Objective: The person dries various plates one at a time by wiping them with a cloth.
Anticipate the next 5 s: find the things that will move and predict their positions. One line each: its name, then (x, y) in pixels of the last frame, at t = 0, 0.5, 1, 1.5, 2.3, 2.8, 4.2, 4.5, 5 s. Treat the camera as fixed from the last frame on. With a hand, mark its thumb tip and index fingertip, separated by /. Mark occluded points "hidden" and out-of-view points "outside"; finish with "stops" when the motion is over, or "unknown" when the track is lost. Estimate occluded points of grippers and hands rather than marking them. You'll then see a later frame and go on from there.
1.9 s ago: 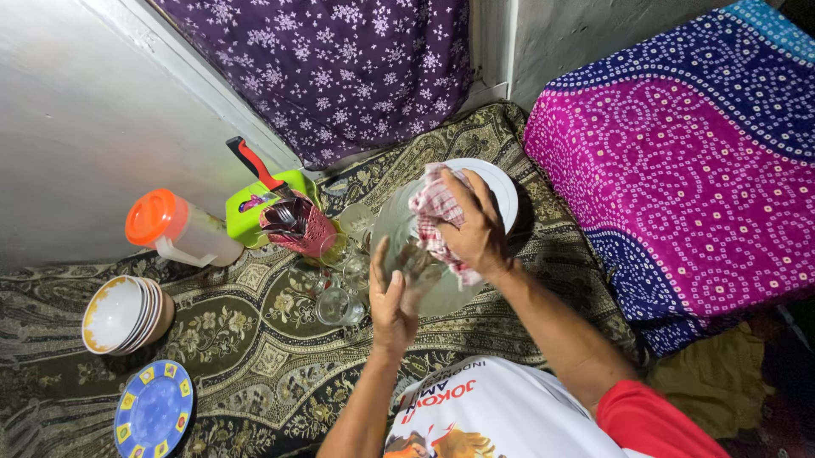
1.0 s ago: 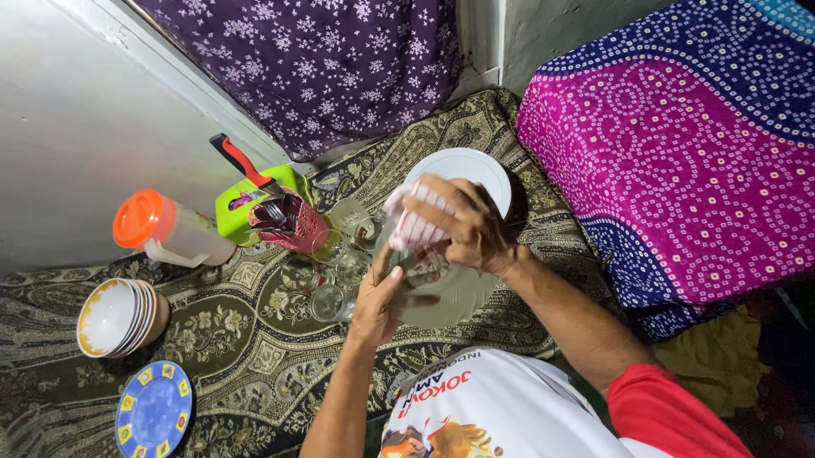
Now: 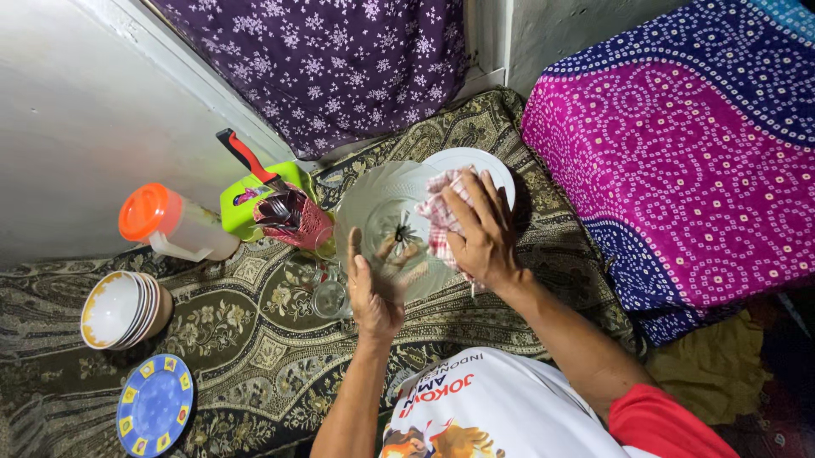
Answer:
clear glass plate: (400, 233) (425, 242) (406, 235) (426, 233) (403, 232) (406, 230) (327, 284) (289, 309) (224, 359)
red and white checked cloth: (446, 216) (413, 197) (421, 230) (382, 232) (413, 241) (419, 223) (454, 203) stops
left hand: (358, 258)/(356, 227) (372, 257)/(383, 224) (353, 259)/(362, 226) (362, 255)/(388, 227) (354, 255)/(367, 222) (361, 260)/(365, 225) (313, 313)/(336, 287) (283, 328)/(313, 304) (242, 378)/(248, 362)
right hand: (451, 220)/(448, 188) (403, 218)/(410, 181) (432, 243)/(423, 211) (381, 262)/(374, 227) (400, 268)/(408, 230) (426, 227)/(425, 190) (407, 240)/(404, 232) (372, 259)/(371, 249) (305, 297)/(307, 287)

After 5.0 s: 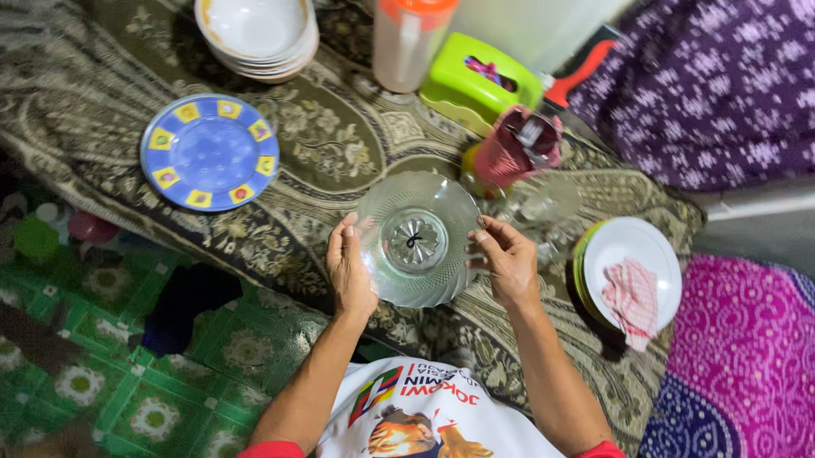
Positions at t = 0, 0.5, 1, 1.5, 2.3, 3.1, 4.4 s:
clear glass plate: (416, 239) (324, 203) (255, 178) (250, 173) (247, 163) (270, 151) (270, 151)
left hand: (347, 230)/(356, 215) (267, 207)/(257, 190) (213, 199)/(201, 179) (210, 189)/(199, 174) (210, 168)/(191, 152) (530, 244)/(531, 229) (581, 259)/(578, 247)
right hand: (480, 235)/(479, 220) (383, 190)/(383, 177) (314, 167)/(318, 159) (303, 167)/(309, 161) (326, 156)/(327, 152) (560, 241)/(552, 223) (672, 306)/(676, 294)

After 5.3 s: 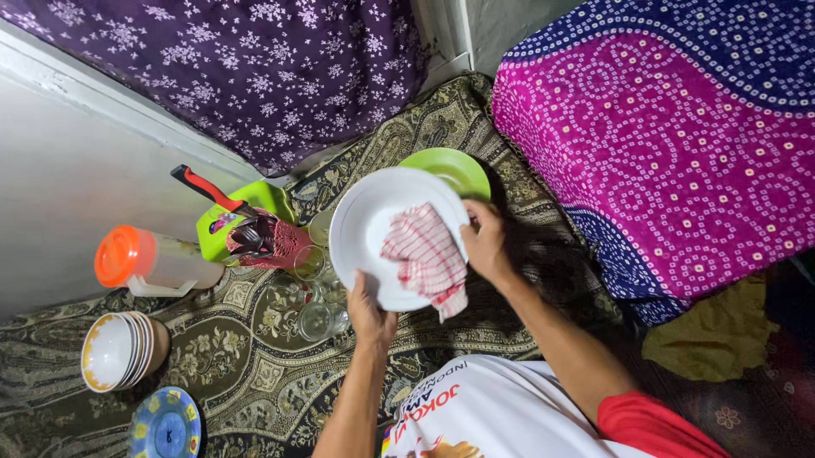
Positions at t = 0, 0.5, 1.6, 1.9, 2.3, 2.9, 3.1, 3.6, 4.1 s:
red and white checked cloth: (427, 257) (386, 305) (412, 232) (375, 274) (417, 247) (401, 297) (416, 262) (379, 304) (389, 255)
white deep plate: (399, 239) (415, 273) (417, 293) (428, 302) (395, 283) (401, 287) (393, 287) (390, 281) (403, 284)
left hand: (356, 270)/(362, 257) (361, 306)/(375, 286) (388, 328)/(368, 294) (388, 327)/(393, 298) (349, 323)/(368, 294) (342, 324)/(366, 298) (344, 326)/(367, 299) (335, 318)/(356, 291) (349, 318)/(377, 296)
right hand: (462, 223)/(459, 200) (398, 321)/(381, 299) (397, 231)/(409, 187) (382, 292)/(356, 265) (411, 243)/(430, 198) (409, 326)/(383, 305) (416, 265)/(414, 224) (392, 352)/(364, 323) (392, 282)/(382, 241)

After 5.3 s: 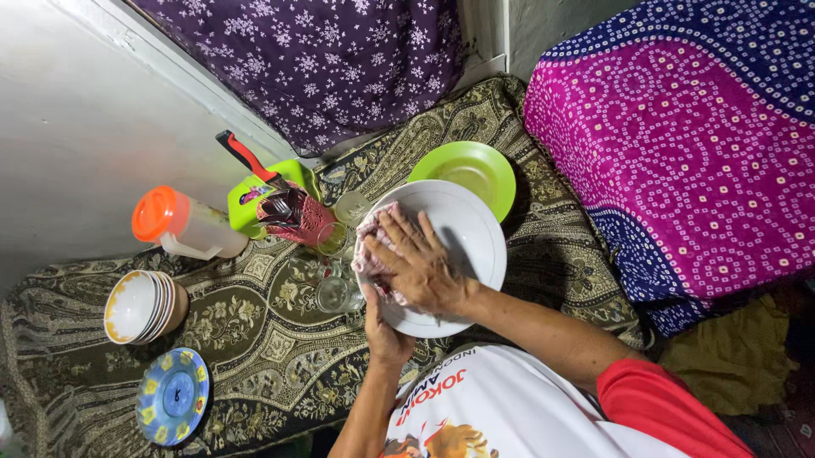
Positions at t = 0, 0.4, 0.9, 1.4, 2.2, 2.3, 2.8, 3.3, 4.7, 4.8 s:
red and white checked cloth: (379, 251) (420, 265) (382, 266) (394, 279) (391, 267) (403, 241) (426, 243) (383, 227) (425, 230) (406, 229)
white deep plate: (430, 258) (402, 248) (420, 251) (416, 252) (426, 256) (420, 250) (410, 257) (441, 265) (416, 249) (423, 251)
left hand: (367, 289)/(386, 266) (349, 287)/(368, 263) (360, 284)/(380, 260) (350, 285)/(378, 263) (358, 281)/(386, 259) (358, 280)/(380, 261) (353, 286)/(376, 264) (376, 288)/(409, 276) (376, 292)/(395, 272) (376, 294)/(398, 270)
right hand: (385, 279)/(372, 238) (427, 278)/(418, 239) (392, 298)/(377, 259) (413, 301)/(382, 280) (404, 278)/(386, 247) (415, 249)/(405, 216) (430, 253)/(423, 213) (379, 262)/(374, 213) (418, 228)/(436, 182) (394, 236)/(409, 186)

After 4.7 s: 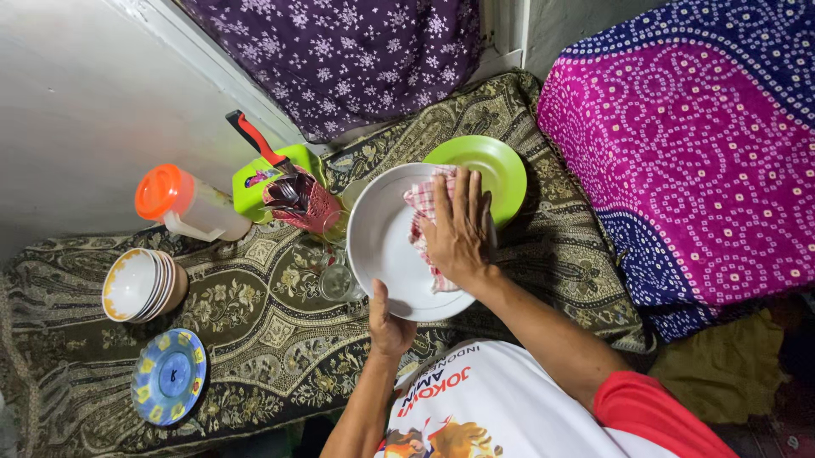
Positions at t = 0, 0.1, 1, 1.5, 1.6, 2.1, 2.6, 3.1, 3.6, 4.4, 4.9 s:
red and white checked cloth: (430, 223) (411, 221) (438, 231) (402, 267) (401, 276) (419, 207) (425, 237) (435, 210) (377, 289) (378, 270) (396, 257)
white deep plate: (420, 242) (427, 244) (416, 245) (413, 233) (410, 232) (438, 255) (409, 241) (426, 248) (420, 241) (410, 241) (399, 238)
left hand: (379, 283)/(398, 264) (379, 285)/(400, 262) (364, 280)/(389, 259) (365, 275)/(389, 254) (362, 276)/(393, 256) (380, 285)/(410, 269) (359, 281)/(383, 258) (373, 284)/(402, 261) (331, 282)/(372, 253) (342, 272)/(372, 247) (336, 277)/(367, 250)
right hand: (423, 221)/(443, 175) (398, 228)/(416, 178) (437, 266)/(434, 206) (402, 276)/(396, 239) (400, 301)/(392, 258) (419, 215)/(426, 169) (422, 244)/(427, 204) (433, 210)/(451, 164) (384, 319)/(361, 280) (392, 290)/(368, 252) (398, 288)/(389, 242)

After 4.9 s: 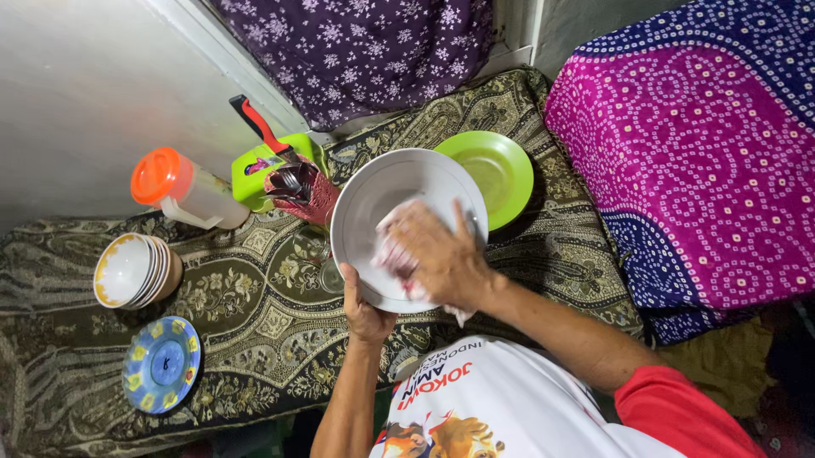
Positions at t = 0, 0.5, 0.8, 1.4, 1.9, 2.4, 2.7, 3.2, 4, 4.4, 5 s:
red and white checked cloth: (405, 249) (390, 238) (403, 249) (396, 225) (419, 230) (443, 233) (475, 255) (479, 263) (491, 256) (475, 223) (474, 259)
white deep plate: (409, 230) (432, 239) (403, 230) (442, 250) (418, 229) (410, 242) (427, 251) (435, 244) (442, 242) (437, 249) (449, 235)
left hand: (344, 267)/(375, 241) (366, 272)/(390, 247) (347, 269)/(370, 244) (377, 269)/(409, 256) (372, 271)/(390, 246) (348, 269)/(373, 245) (348, 261)/(380, 243) (451, 290)/(434, 239) (510, 299)/(500, 236) (505, 263)/(494, 206) (498, 291)/(479, 240)
right hand: (406, 281)/(399, 234) (402, 247)/(392, 204) (397, 266)/(400, 222) (399, 252)/(380, 215) (408, 233)/(421, 192) (437, 255)/(432, 205) (504, 199)/(459, 207) (518, 204)/(469, 207) (530, 208)/(481, 208) (517, 212)/(476, 207) (533, 205)/(485, 197)

